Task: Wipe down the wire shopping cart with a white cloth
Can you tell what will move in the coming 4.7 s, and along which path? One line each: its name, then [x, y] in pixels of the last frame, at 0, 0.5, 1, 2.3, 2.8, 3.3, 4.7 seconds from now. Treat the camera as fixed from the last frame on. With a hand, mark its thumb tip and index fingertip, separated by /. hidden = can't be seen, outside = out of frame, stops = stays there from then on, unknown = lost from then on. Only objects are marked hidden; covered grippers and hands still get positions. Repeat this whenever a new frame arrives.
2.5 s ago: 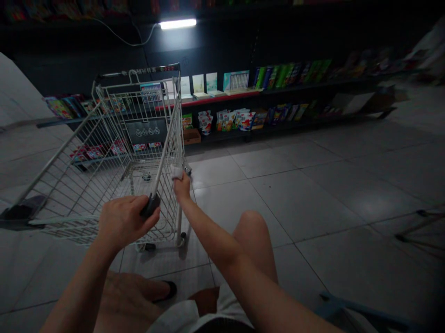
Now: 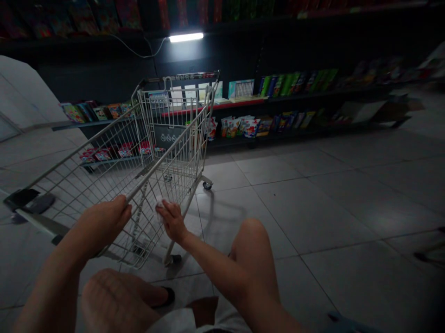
wire shopping cart: [143, 168] [142, 168] [138, 171] [134, 174] [138, 173] [145, 173] [152, 166]
white cloth: [161, 206] [160, 196] [152, 223] [149, 156] [182, 127] [213, 133] [167, 210]
left hand: [128, 208]/[123, 215] [110, 204]/[103, 212] [107, 204]/[100, 212] [132, 179]/[124, 185] [112, 187]/[103, 194] [89, 189]/[87, 192] [149, 166]/[143, 176]
right hand: [164, 218]/[155, 208] [161, 204]/[157, 192] [148, 215]/[150, 212] [156, 151]/[148, 152] [188, 132]/[178, 127] [215, 145]/[207, 133] [173, 213]/[166, 211]

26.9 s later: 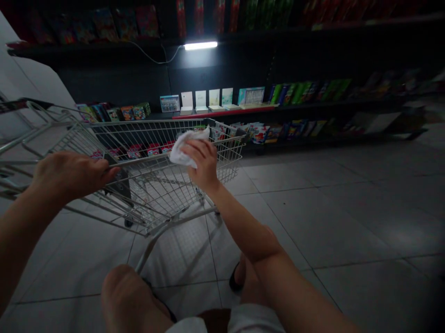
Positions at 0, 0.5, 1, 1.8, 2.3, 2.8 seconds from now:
white cloth: [185, 148] [149, 160] [240, 139] [174, 169] [198, 164] [218, 160]
left hand: [115, 169]/[95, 169] [106, 168]/[90, 170] [128, 164]/[118, 167] [146, 162]/[133, 163] stops
right hand: [186, 165]/[175, 157] [159, 163]/[145, 153] [239, 148]/[236, 138] [172, 184]/[166, 183] unknown

